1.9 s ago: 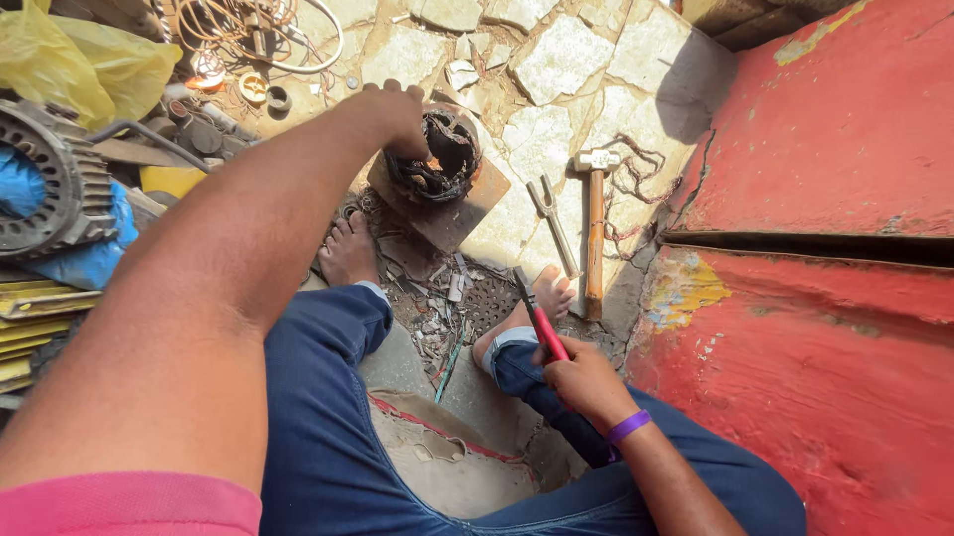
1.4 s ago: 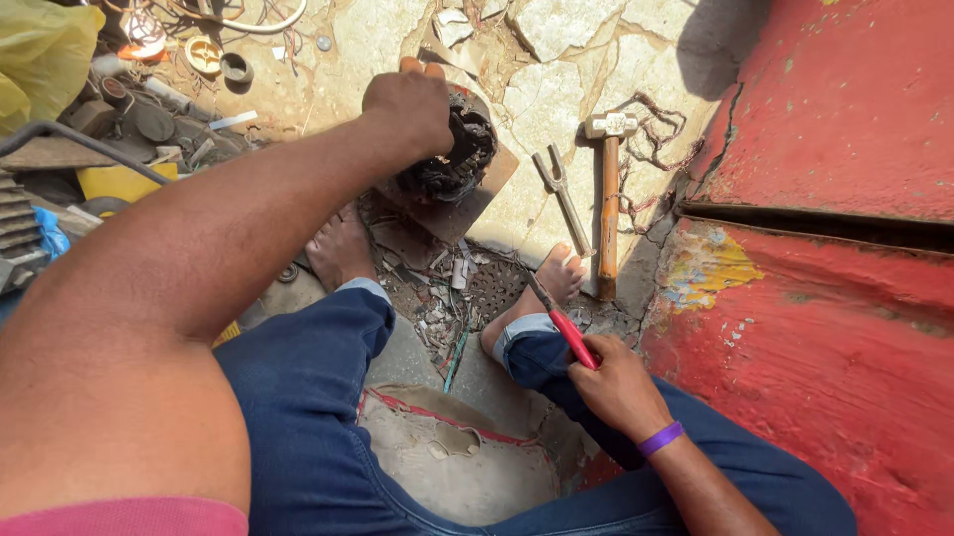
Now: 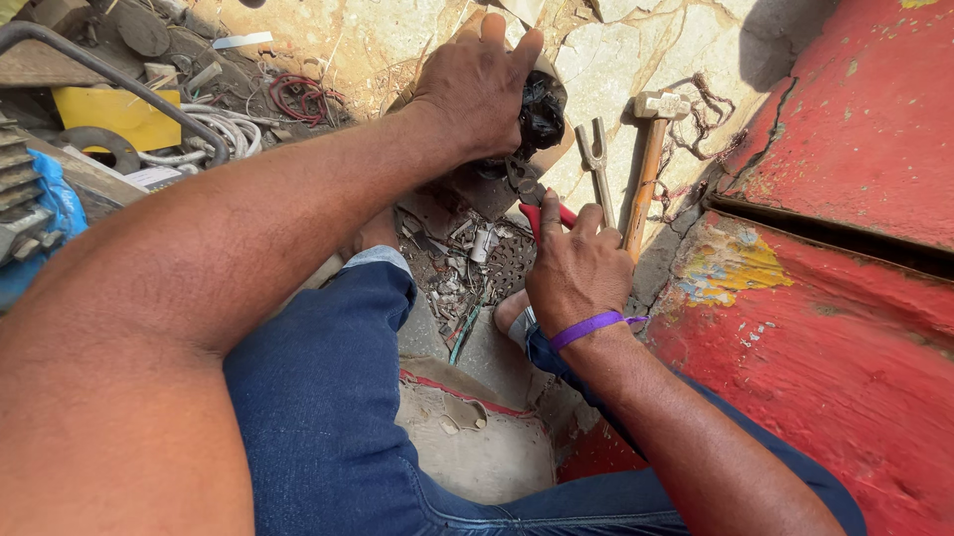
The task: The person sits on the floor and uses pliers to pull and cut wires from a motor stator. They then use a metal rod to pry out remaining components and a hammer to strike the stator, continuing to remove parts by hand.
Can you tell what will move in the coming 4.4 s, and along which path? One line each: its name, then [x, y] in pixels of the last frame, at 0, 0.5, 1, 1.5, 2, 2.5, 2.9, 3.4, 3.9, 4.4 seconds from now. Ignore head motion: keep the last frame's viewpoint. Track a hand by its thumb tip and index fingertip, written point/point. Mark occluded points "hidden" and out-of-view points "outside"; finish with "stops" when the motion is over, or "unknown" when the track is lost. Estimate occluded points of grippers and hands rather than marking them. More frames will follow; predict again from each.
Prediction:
burnt black motor stator: [522, 116] [515, 115] [500, 104] [488, 117] [497, 116] [516, 125] [524, 130] [535, 128] stops
red-handled pliers: [540, 205] [541, 195] [545, 197] [812, 378] [501, 429] [684, 226] [686, 190] [675, 162] [632, 179] [663, 173]
left hand: [496, 114]/[519, 30] [490, 87]/[497, 23] [476, 79]/[482, 24] [482, 96]/[508, 37] [481, 95]/[506, 32] [507, 111]/[467, 55] [506, 114]/[460, 70] [516, 111]/[485, 91] [506, 115]/[471, 86] [502, 116]/[468, 70]
right hand: [554, 255]/[552, 198] [553, 237]/[559, 189] [563, 252]/[569, 194] [859, 340]/[711, 217] [502, 440]/[452, 372] [671, 242]/[718, 185] [676, 205]/[737, 157] [651, 178]/[701, 137] [629, 190]/[669, 144] [655, 182]/[710, 134]

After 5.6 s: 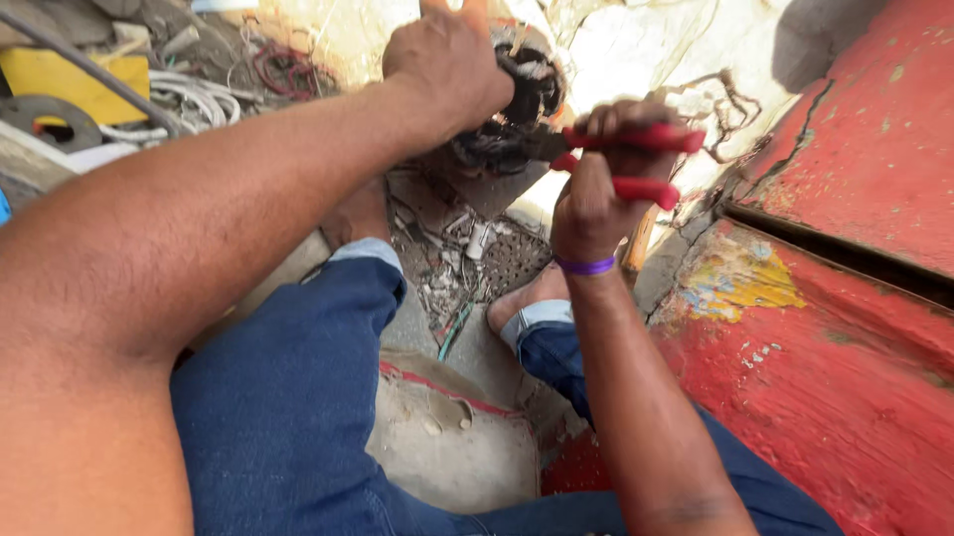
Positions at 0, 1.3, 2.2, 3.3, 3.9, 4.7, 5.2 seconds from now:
burnt black motor stator: [513, 104] [495, 143] [462, 218] [457, 198] [459, 194] [469, 194] [470, 188]
red-handled pliers: [608, 155] [682, 267] [588, 458] [582, 311] [458, 292] [459, 296] [460, 283]
left hand: [481, 80]/[455, 34] [460, 118]/[449, 64] [429, 230]/[440, 134] [477, 147]/[459, 100] [485, 147]/[469, 102] [490, 148]/[477, 99] [496, 148]/[483, 101]
right hand: [596, 167]/[649, 122] [649, 272]/[701, 236] [545, 508]/[591, 457] [530, 371]/[595, 320] [465, 331]/[511, 272] [468, 328]/[521, 279] [450, 335]/[492, 276]

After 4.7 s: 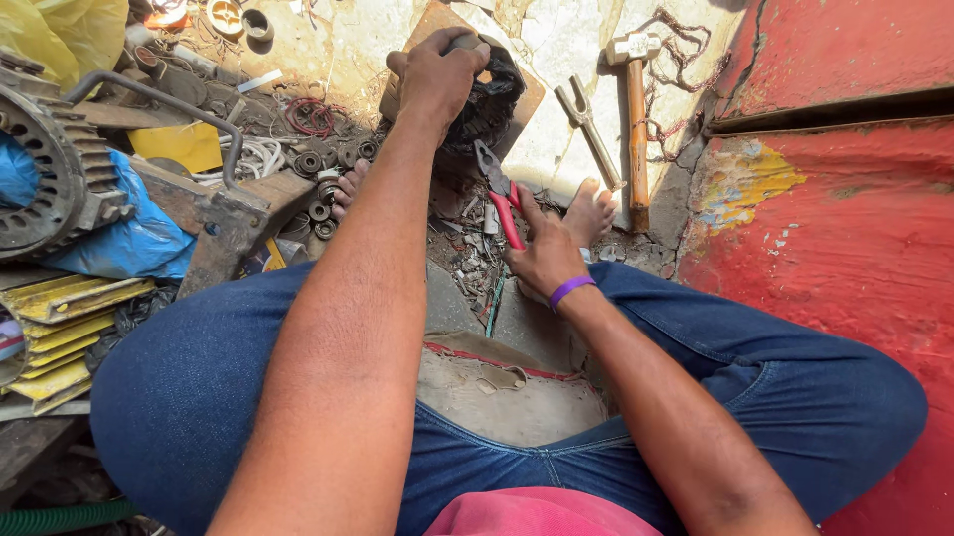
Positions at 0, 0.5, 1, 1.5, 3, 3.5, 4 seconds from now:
burnt black motor stator: [477, 92] [477, 88] [472, 89] [457, 58] hidden [383, 49] [383, 49]
red-handled pliers: [501, 197] [499, 194] [527, 217] [537, 159] stops
left hand: [482, 55]/[461, 28] [487, 55]/[466, 29] [490, 47]/[450, 16] [454, 5]/outside unknown
right hand: [518, 228]/[548, 165] [507, 247]/[526, 184] [511, 241]/[537, 226] [512, 242]/[532, 205] unknown

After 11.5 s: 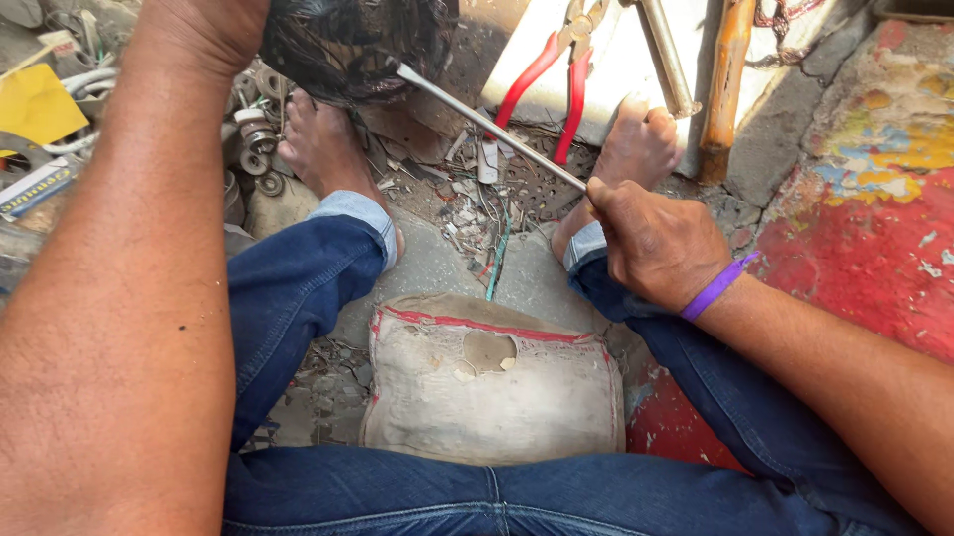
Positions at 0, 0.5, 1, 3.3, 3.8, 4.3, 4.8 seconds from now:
burnt black motor stator: hidden hidden [389, 39] hidden hidden [367, 7] [376, 35]
long flat-tipped metal rod (screwdriver): [514, 143] [522, 125] [526, 135] [470, 116] [467, 132] [450, 129] [471, 145]
right hand: [605, 220]/[590, 186] [610, 187]/[599, 159] [612, 188]/[602, 160] [541, 212]/[537, 175] [524, 209]/[518, 179] [495, 193]/[495, 173] [506, 237]/[518, 222]

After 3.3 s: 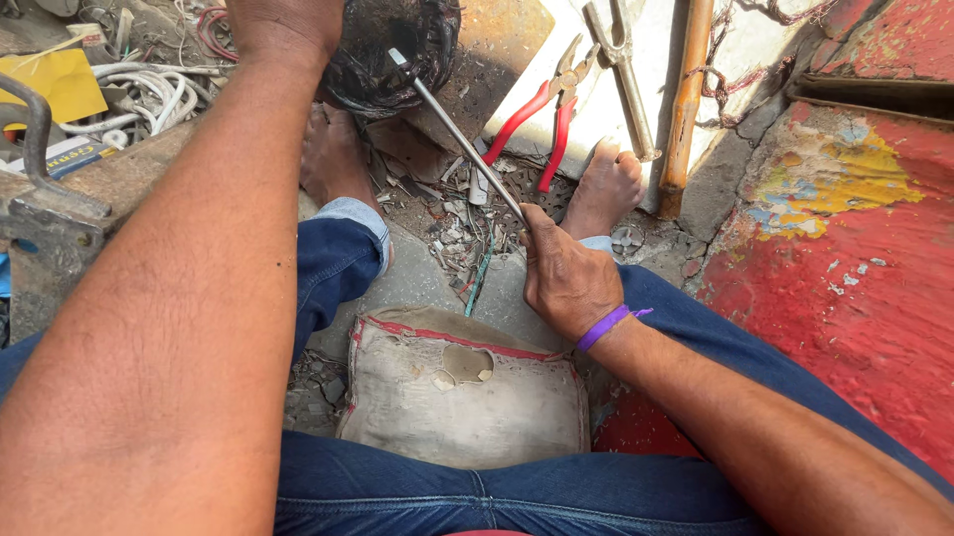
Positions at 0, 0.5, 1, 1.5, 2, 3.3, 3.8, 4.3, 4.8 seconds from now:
burnt black motor stator: hidden hidden [378, 32] [392, 60] [428, 138] outside outside outside outside
long flat-tipped metal rod (screwdriver): [468, 146] [459, 160] [439, 155] [456, 172] [575, 294] outside hidden hidden hidden
right hand: [526, 242]/[526, 208] [506, 238]/[505, 209] [476, 221]/[479, 202] [481, 264]/[493, 250] [567, 366]/[564, 359] outside outside outside outside/[410, 522]

